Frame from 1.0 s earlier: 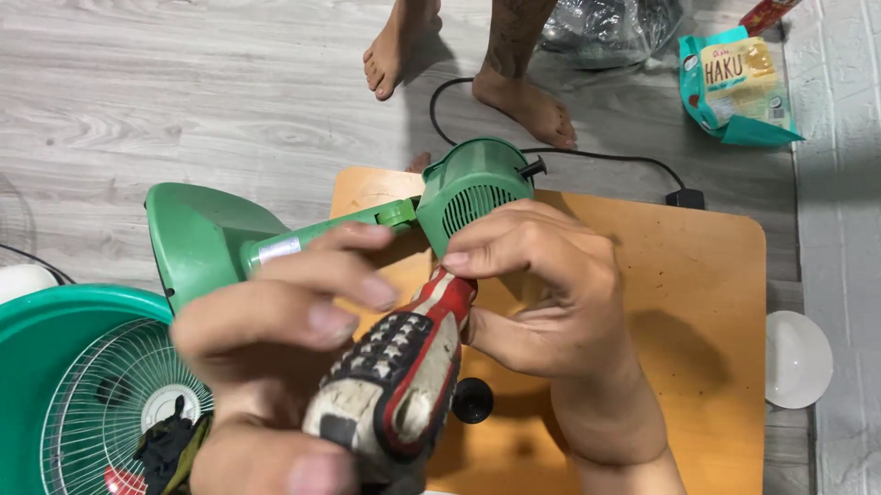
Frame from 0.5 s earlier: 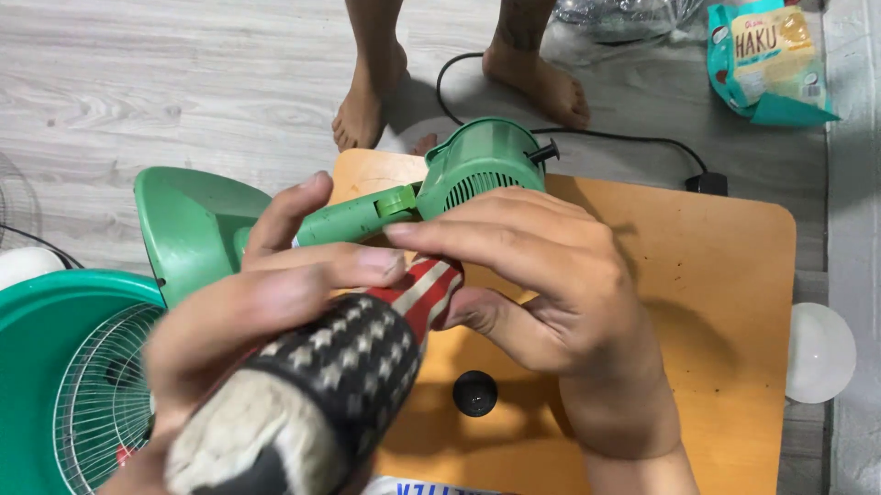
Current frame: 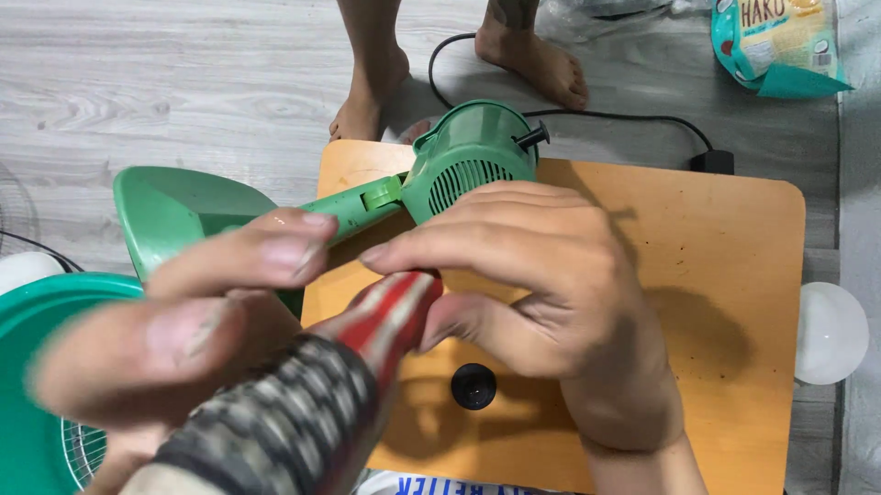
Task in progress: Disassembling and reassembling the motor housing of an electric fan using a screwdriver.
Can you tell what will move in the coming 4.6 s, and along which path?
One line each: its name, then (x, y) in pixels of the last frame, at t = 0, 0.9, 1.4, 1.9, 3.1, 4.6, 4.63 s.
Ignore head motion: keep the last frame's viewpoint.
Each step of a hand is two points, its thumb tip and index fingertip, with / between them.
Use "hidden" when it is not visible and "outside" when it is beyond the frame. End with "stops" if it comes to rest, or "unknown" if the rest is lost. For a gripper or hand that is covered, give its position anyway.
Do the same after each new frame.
screwdriver with stars-and-stripes handle: (310, 392) (384, 328) (733, 217) (841, 173) (478, 386) (316, 391) (317, 396)
left hand: (190, 365)/(244, 321) (376, 289)/(344, 163) (475, 261)/(491, 126) (465, 298)/(473, 120) (455, 280)/(474, 133) outside outside
right hand: (403, 340)/(390, 274) (409, 275)/(394, 212) (582, 244)/(599, 148) outside/(801, 161) (447, 320)/(433, 286) (403, 365)/(372, 295) (400, 362)/(365, 293)

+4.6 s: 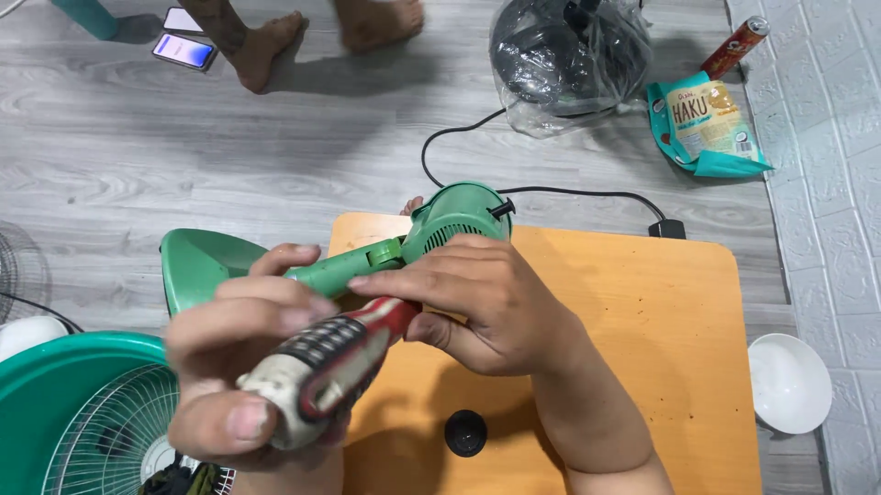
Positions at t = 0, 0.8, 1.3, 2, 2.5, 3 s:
screwdriver with stars-and-stripes handle: (337, 357) (356, 391) (341, 400) (354, 392) (547, 324) (652, 196)
left hand: (305, 422)/(263, 412) (334, 455)/(300, 416) (324, 445)/(265, 443) (358, 455)/(332, 415) (398, 294)/(307, 183) (432, 280)/(430, 189)
right hand: (398, 343)/(370, 291) (398, 363)/(392, 319) (398, 368)/(403, 325) (401, 357)/(404, 306) (470, 305)/(466, 261) (564, 256)/(557, 176)

